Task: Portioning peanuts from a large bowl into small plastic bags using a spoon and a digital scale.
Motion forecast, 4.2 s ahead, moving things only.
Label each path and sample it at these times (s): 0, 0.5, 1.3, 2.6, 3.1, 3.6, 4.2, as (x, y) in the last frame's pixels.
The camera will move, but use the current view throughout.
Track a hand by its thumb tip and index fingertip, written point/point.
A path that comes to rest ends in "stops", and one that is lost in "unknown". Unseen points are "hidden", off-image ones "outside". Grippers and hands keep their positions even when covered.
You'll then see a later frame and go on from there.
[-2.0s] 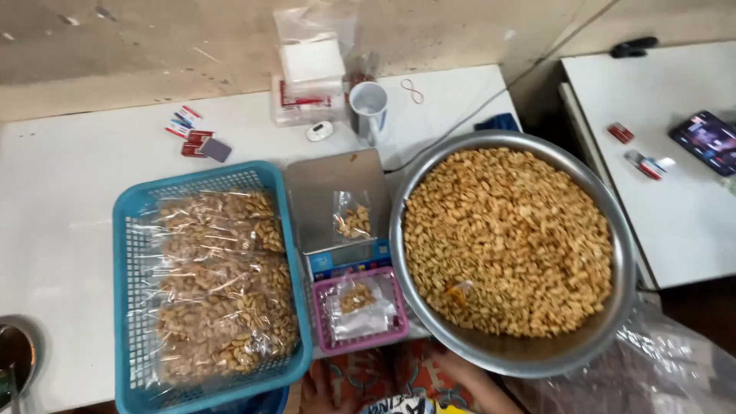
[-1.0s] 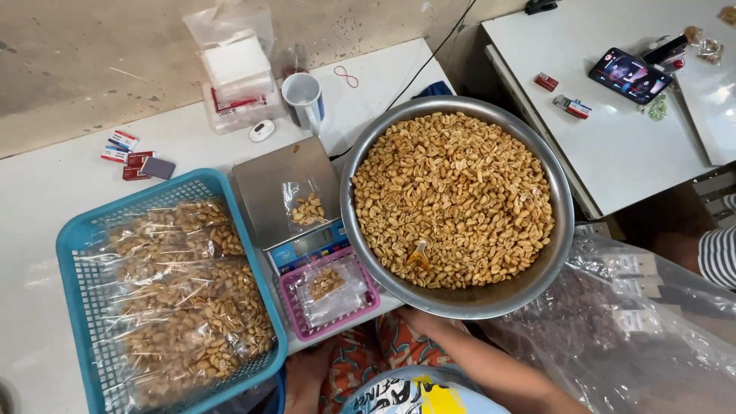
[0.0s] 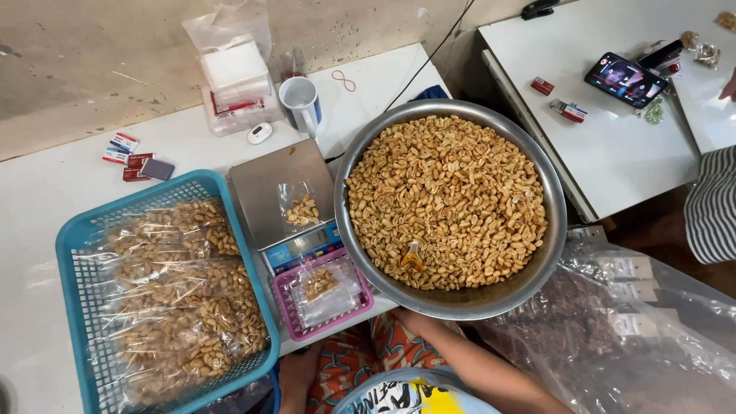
white spoon with orange-stained bowl: (412, 256) (412, 256) (412, 256) (417, 245) (443, 237) (440, 211) (429, 223)
small clear bag of peanuts: (317, 282) (317, 282) (319, 283) (234, 165) (334, 225) (405, 235) (284, 188)
left hand: (308, 385)/(275, 379) (306, 348)/(278, 353) (308, 284)/(293, 274) (231, 172)/(227, 163) (354, 243)/(334, 207) (415, 259)/(400, 212) (287, 182)/(283, 185)
right hand: (381, 301)/(393, 286) (398, 315)/(402, 299) (407, 260)/(415, 234) (422, 234)/(422, 240) (458, 222)/(455, 225) (460, 235)/(455, 230) (444, 224)/(438, 221)

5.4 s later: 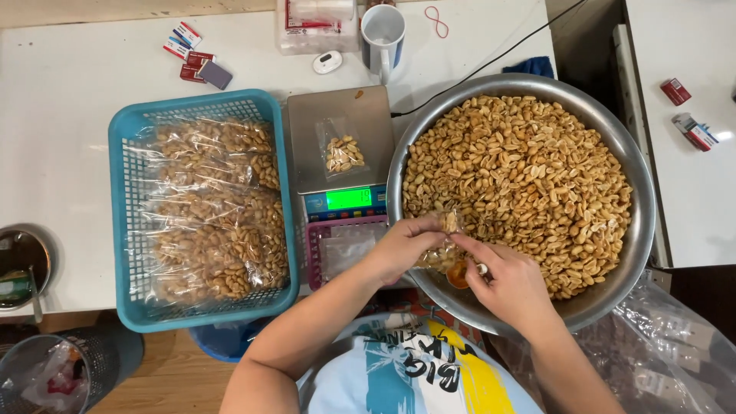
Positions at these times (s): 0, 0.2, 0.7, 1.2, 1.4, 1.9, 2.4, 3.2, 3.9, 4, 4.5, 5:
white spoon with orange-stained bowl: (469, 271) (478, 274) (502, 245) (451, 234) (441, 237) (471, 239) (506, 222) (493, 221) (486, 236) (506, 252) (468, 246) (473, 231)
small clear bag of peanuts: (440, 247) (446, 256) (361, 169) (310, 108) (321, 138) (371, 204) (442, 238) (218, 141) (185, 283) (184, 279) hidden hidden
left hand: (441, 228)/(448, 220) (457, 226)/(456, 237) (356, 150)/(370, 155) (295, 106)/(272, 86) (304, 136)/(307, 126) (389, 227)/(371, 180) (449, 256)/(449, 212) (227, 159)/(231, 154) (250, 286)/(223, 275) (256, 279)/(236, 273) (353, 243)/(348, 238) (338, 233)/(340, 245)
right hand: (473, 261)/(455, 239) (484, 263)/(467, 233) (500, 251)/(496, 242) (452, 237)/(452, 234) (444, 236)/(443, 236) (485, 229)/(483, 230) (514, 242)/(512, 237) (502, 231)/(505, 222) (492, 236)/(500, 232) (503, 247)/(526, 262) (463, 240)/(467, 243) (477, 225)/(472, 228)

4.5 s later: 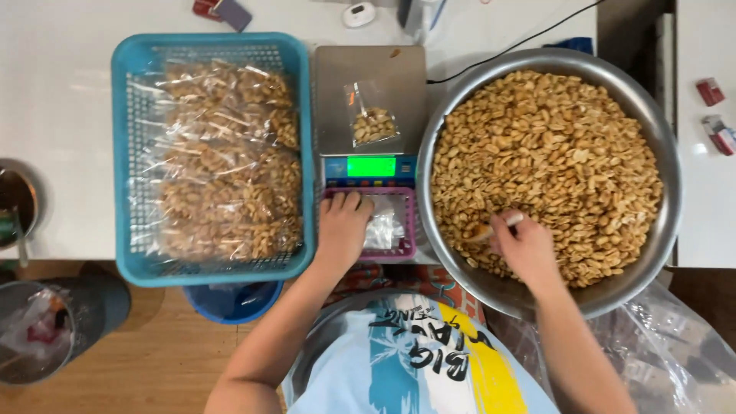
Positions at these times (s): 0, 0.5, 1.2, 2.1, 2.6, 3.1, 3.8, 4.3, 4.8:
white spoon with orange-stained bowl: (492, 229) (500, 214) (492, 214) (486, 207) (512, 207) (514, 207) (541, 204) (524, 201) (506, 237)
small clear plastic bag: hidden (375, 216) (383, 213) (389, 214) (391, 211) (478, 208) (362, 90) (242, 203) (253, 209)
left hand: (370, 215)/(366, 210) (359, 203)/(359, 215) (376, 201)/(377, 212) (386, 196)/(396, 203) (407, 205)/(406, 205) (484, 223)/(493, 192) (372, 82)/(355, 79) (247, 218)/(258, 203) (305, 204)/(298, 189)
right hand: (489, 222)/(491, 226) (506, 208)/(500, 210) (496, 211)/(490, 211) (496, 202)/(490, 201) (536, 201)/(524, 200) (534, 224)/(519, 217) (561, 215)/(557, 209) (536, 206)/(537, 196) (505, 224)/(516, 237)

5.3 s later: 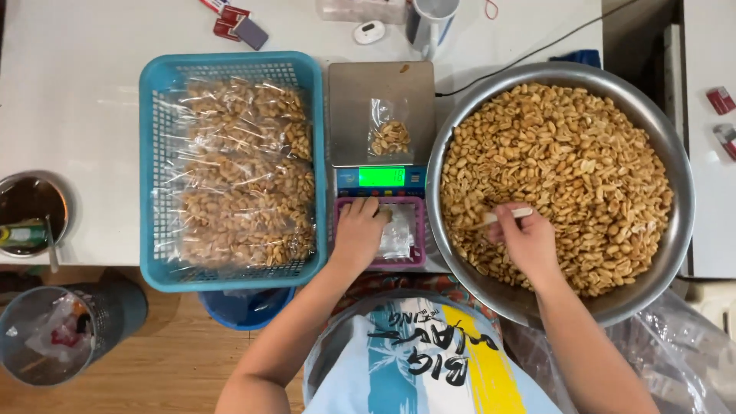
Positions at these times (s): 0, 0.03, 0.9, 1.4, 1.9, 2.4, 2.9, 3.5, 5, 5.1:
white spoon with orange-stained bowl: (493, 217) (493, 215) (500, 225) (550, 222) (548, 231) (525, 220) (488, 230) (560, 220) (535, 228) (564, 221)
small clear plastic bag: (393, 230) (393, 230) (397, 228) (461, 230) (516, 235) (384, 118) (397, 119) (470, 225) (437, 202) (465, 224)
left hand: (389, 218)/(387, 218) (388, 218)/(388, 220) (409, 230)/(405, 232) (460, 228)/(453, 223) (522, 257)/(519, 216) (399, 118)/(380, 109) (379, 117)/(384, 112) (462, 247)/(474, 197) (454, 231)/(446, 187) (468, 249)/(474, 200)
right hand: (500, 211)/(494, 215) (502, 208)/(496, 210) (510, 218)/(501, 217) (575, 220)/(561, 217) (556, 257)/(549, 248) (536, 225)/(531, 219) (494, 231)/(489, 229) (570, 231)/(565, 220) (553, 226)/(545, 222) (576, 230)/(571, 219)

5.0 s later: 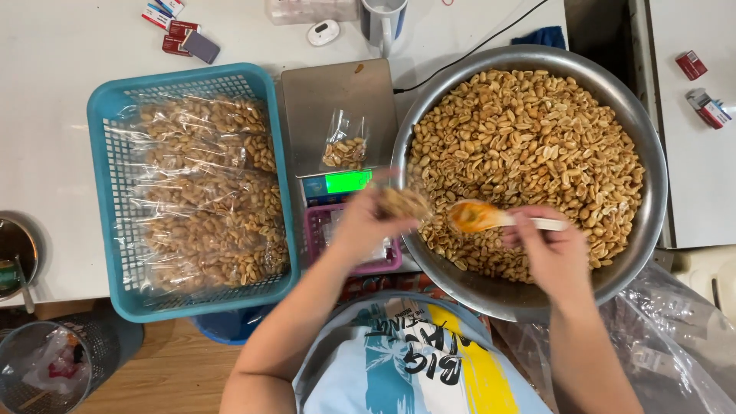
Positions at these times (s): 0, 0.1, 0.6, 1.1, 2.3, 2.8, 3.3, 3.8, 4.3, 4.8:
white spoon with orange-stained bowl: (504, 219) (529, 210) (522, 207) (476, 218) (502, 230) (452, 227) (468, 230) (514, 208) (504, 210) (454, 208)
small clear plastic bag: (399, 204) (432, 222) (372, 159) (336, 100) (360, 140) (317, 93) (357, 155) (451, 219) (355, 137) (317, 100)
left hand: (418, 232)/(407, 187) (437, 248)/(438, 197) (378, 154)/(388, 158) (320, 102)/(298, 85) (366, 139)/(370, 140) (299, 98)/(289, 79) (367, 172)/(342, 137) (447, 246)/(452, 190) (358, 136)/(357, 132) (295, 100)/(289, 84)
right hand: (521, 215)/(513, 212) (540, 219)/(536, 208) (532, 228)/(527, 223) (482, 230)/(477, 222) (503, 233)/(499, 228) (457, 230)/(454, 223) (476, 223)/(473, 223) (521, 230)/(520, 223) (511, 227)/(506, 221) (461, 210)/(460, 206)

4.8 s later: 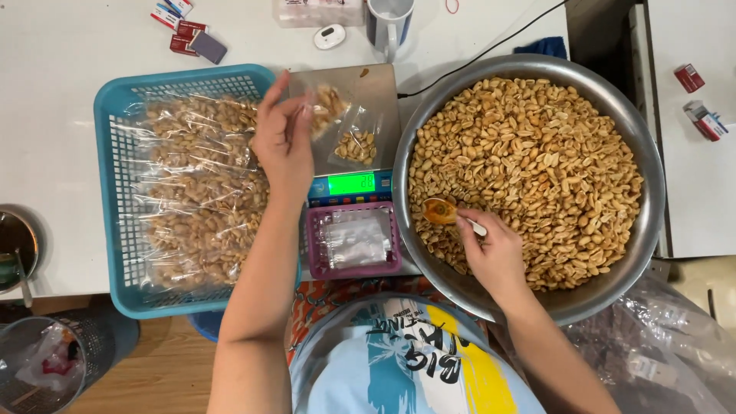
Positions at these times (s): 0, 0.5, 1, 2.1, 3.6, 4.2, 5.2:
white spoon with orange-stained bowl: (455, 216) (512, 212) (537, 209) (469, 220) (475, 225) (475, 225) (494, 246)
small clear plastic bag: (323, 107) (401, 200) (429, 212) (242, 246) hidden hidden hidden
small clear plastic bag: hidden hidden hidden hidden (366, 238) (361, 237) (376, 288)
left hand: (302, 107)/(296, 90) (413, 222)/(405, 171) (423, 212)/(436, 188) (258, 269)/(254, 257) (362, 234)/(360, 226) (354, 230)/(354, 238) (373, 284)/(373, 278)
right hand: (462, 218)/(461, 215) (525, 219)/(520, 210) (546, 235)/(546, 229) (480, 234)/(481, 219) (485, 214)/(479, 218) (487, 218)/(478, 217) (485, 243)/(495, 247)

